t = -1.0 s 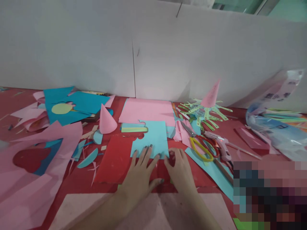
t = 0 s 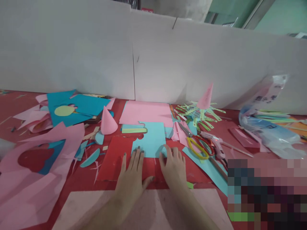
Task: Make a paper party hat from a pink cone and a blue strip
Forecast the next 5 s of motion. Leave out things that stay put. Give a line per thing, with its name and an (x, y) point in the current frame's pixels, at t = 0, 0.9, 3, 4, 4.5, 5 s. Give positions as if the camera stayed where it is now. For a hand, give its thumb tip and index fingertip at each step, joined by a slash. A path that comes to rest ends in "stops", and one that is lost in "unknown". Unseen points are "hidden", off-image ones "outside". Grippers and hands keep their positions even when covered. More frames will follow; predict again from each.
light blue paper sheet: (152, 139) (151, 140) (152, 140) (153, 138) (150, 137) (162, 145)
scissors with yellow and red handles: (194, 142) (194, 142) (192, 136) (176, 143) (178, 143) (188, 144)
left hand: (151, 174)/(144, 153) (151, 174)/(144, 153) (152, 174)/(151, 156) (145, 155)/(150, 148) (144, 153)/(145, 153) (147, 156)/(152, 160)
right hand: (162, 154)/(164, 146) (166, 157)/(165, 145) (194, 138)/(202, 136) (177, 150)/(175, 146) (176, 152)/(177, 153) (178, 144)/(179, 149)

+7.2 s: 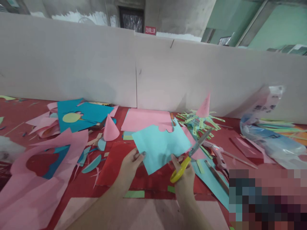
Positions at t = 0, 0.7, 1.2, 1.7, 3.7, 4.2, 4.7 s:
light blue paper sheet: (161, 146) (181, 138) (169, 124) (154, 114) (159, 116) (153, 116) (174, 131)
scissors with yellow and red handles: (189, 158) (202, 159) (192, 155) (166, 157) hidden (183, 156) (195, 160)
left hand: (145, 152)/(146, 147) (163, 139)/(163, 140) (153, 126)/(151, 125) (143, 116)/(141, 116) (150, 119)/(148, 120) (147, 119)/(143, 115) (164, 137)/(168, 132)
right hand: (174, 156)/(180, 162) (183, 153)/(190, 159) (182, 152)/(182, 155) (159, 154)/(158, 163) unknown

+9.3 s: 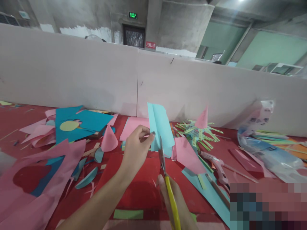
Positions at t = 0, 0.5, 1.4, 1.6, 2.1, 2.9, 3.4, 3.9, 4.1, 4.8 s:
light blue paper sheet: (161, 127) (160, 126) (161, 125) (160, 126) (160, 132) (168, 136) (168, 135) (171, 135) (171, 135) (169, 139)
left hand: (154, 133)/(151, 137) (154, 132)/(151, 136) (154, 132)/(150, 136) (154, 132)/(149, 135) (155, 135)/(153, 138) (160, 142)/(159, 145) (160, 142)/(159, 145) (160, 143)/(157, 145) (160, 142)/(158, 145) (156, 134)/(153, 140)

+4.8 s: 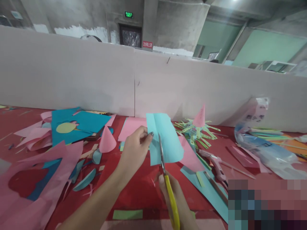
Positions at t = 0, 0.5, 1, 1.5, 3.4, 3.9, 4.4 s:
light blue paper sheet: (166, 139) (172, 145) (174, 146) (168, 145) (176, 146) stops
scissors with yellow and red handles: (165, 174) (169, 173) (170, 173) hidden (171, 178) stops
left hand: (153, 133)/(150, 140) (158, 140)/(155, 146) (159, 141)/(157, 147) (158, 140)/(154, 147) (159, 140)/(157, 147) (159, 141)/(159, 147) (159, 141)/(159, 146)
right hand: (157, 175)/(161, 186) (164, 172)/(163, 191) (164, 173)/(165, 187) unknown

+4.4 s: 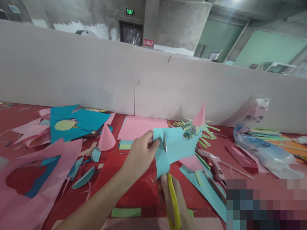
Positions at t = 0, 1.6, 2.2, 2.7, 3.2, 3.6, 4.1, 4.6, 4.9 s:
light blue paper sheet: (176, 145) (186, 161) (171, 163) (172, 148) (135, 130) stops
scissors with yellow and red handles: (169, 176) (178, 172) (191, 174) (189, 184) (170, 162) (157, 165) (163, 155) (168, 147) (168, 147)
light blue paper strip: hidden (155, 150) (137, 180) stops
left hand: (159, 140)/(159, 145) (158, 133)/(157, 137) (155, 177)/(168, 159) (158, 144)/(160, 146) (137, 136)/(140, 135) (138, 136)/(142, 135) unknown
right hand: (161, 172)/(160, 188) (173, 169)/(163, 182) (186, 168)/(174, 183) (178, 177)/(169, 188) (167, 167)/(167, 165) (161, 174)/(161, 166) unknown

